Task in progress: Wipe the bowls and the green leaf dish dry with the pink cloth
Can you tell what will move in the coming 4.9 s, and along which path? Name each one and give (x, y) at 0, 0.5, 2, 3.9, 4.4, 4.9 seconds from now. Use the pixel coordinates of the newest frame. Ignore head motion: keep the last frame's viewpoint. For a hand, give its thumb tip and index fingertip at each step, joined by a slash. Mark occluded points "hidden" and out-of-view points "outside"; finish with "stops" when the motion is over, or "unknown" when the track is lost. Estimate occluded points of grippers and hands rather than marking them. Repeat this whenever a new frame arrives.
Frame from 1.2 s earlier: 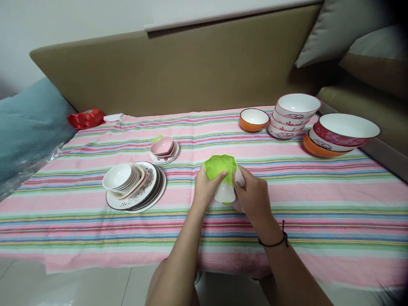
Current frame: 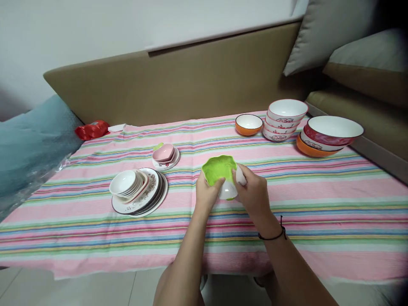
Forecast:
green leaf-shaped dish: (222, 174) (234, 164) (229, 171) (227, 176) (226, 174) (225, 172)
pink cloth: (241, 177) (239, 196) (237, 204) (234, 206) (239, 202) (234, 202)
left hand: (226, 177)/(217, 168) (227, 176)/(219, 159) (214, 168)/(221, 159) (222, 173)/(215, 157) (211, 168)/(208, 163) (225, 173)/(220, 167)
right hand: (235, 173)/(231, 166) (246, 166)/(246, 175) (237, 165)/(245, 179) (228, 171)/(229, 180) (239, 171)/(236, 172) (235, 169)/(233, 170)

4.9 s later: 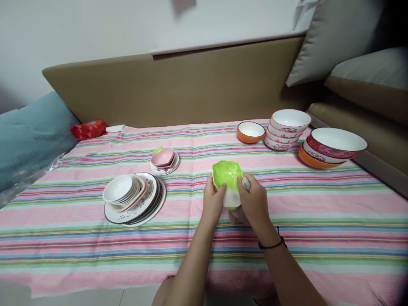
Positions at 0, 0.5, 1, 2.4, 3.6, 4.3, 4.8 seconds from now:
green leaf-shaped dish: (228, 181) (225, 183) (225, 185) (212, 185) (215, 179) (206, 181) (200, 181)
pink cloth: (237, 214) (239, 216) (242, 217) (241, 199) (232, 186) (225, 200) (242, 189)
left hand: (228, 183)/(222, 176) (224, 182)/(220, 176) (217, 178)/(220, 184) (205, 173)/(216, 171) (208, 174)/(224, 174) (189, 172)/(207, 167) (181, 171)/(201, 164)
right hand: (239, 178)/(236, 179) (235, 179)/(233, 177) (232, 182)/(231, 181) (237, 183)/(239, 174) (214, 198)/(207, 179) (227, 195)/(224, 208) (241, 185)/(243, 172)

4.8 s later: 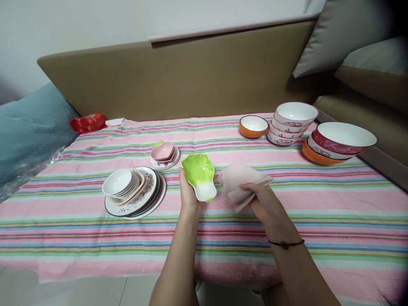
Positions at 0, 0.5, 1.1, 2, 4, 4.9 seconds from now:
green leaf-shaped dish: (200, 176) (198, 171) (200, 173) (214, 176) (205, 176) (209, 178)
pink cloth: (242, 184) (210, 189) (242, 174) (238, 176) (225, 204) (216, 194)
left hand: (180, 166)/(201, 159) (183, 166)/(201, 162) (183, 164)/(200, 158) (198, 164)/(211, 157) (191, 165)/(202, 160) (196, 167)/(205, 164)
right hand: (241, 180)/(243, 168) (208, 210)/(195, 187) (237, 178)/(233, 163) (236, 179)/(236, 160) (225, 190)/(216, 201) (211, 200)/(202, 196)

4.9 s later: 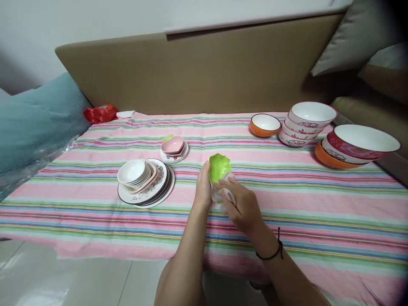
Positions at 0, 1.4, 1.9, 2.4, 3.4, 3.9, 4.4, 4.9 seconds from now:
green leaf-shaped dish: (219, 173) hidden hidden (211, 168) (206, 168) (208, 170) (210, 173) (209, 165)
pink cloth: (226, 188) (221, 191) (220, 189) (219, 187) (216, 184) (216, 183) (229, 181) (216, 186)
right hand: (222, 193)/(213, 189) (212, 202)/(207, 175) (215, 202)/(207, 175) (214, 200)/(207, 176) (213, 197)/(208, 177) (216, 192)/(210, 173) (227, 189)/(212, 179) (216, 197)/(203, 179)

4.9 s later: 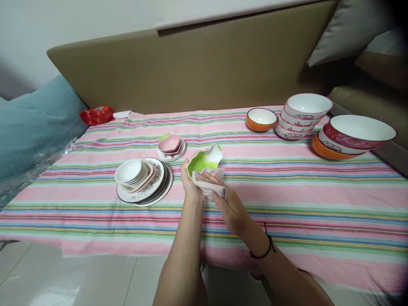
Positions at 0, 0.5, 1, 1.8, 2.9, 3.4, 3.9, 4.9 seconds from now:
green leaf-shaped dish: (204, 162) (208, 162) (195, 165) (192, 165) (199, 166) (206, 162) (193, 161) (186, 164)
pink cloth: (211, 183) (208, 187) (235, 177) (233, 184) (211, 178) (209, 191) (198, 194) (235, 188)
left hand: (187, 157)/(200, 151) (191, 157)/(204, 152) (180, 159)/(190, 153) (178, 160)/(188, 153) (189, 160)/(199, 151) (189, 156)/(202, 150) (174, 161)/(194, 156) (171, 160)/(182, 152)
right hand: (211, 193)/(198, 176) (205, 201)/(197, 177) (241, 173)/(240, 164) (247, 170)/(254, 176) (212, 198)/(203, 177) (213, 199)/(197, 181) (196, 216)/(193, 191) (223, 211)/(216, 208)

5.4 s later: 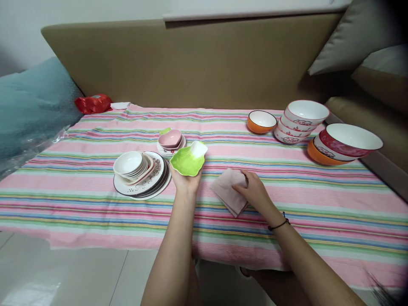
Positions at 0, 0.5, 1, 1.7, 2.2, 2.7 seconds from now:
right hand: (236, 184)/(239, 171) (237, 182)/(231, 169) (236, 183)/(233, 184) (242, 171)/(234, 171) (245, 175)/(237, 171) (245, 173)/(236, 171)

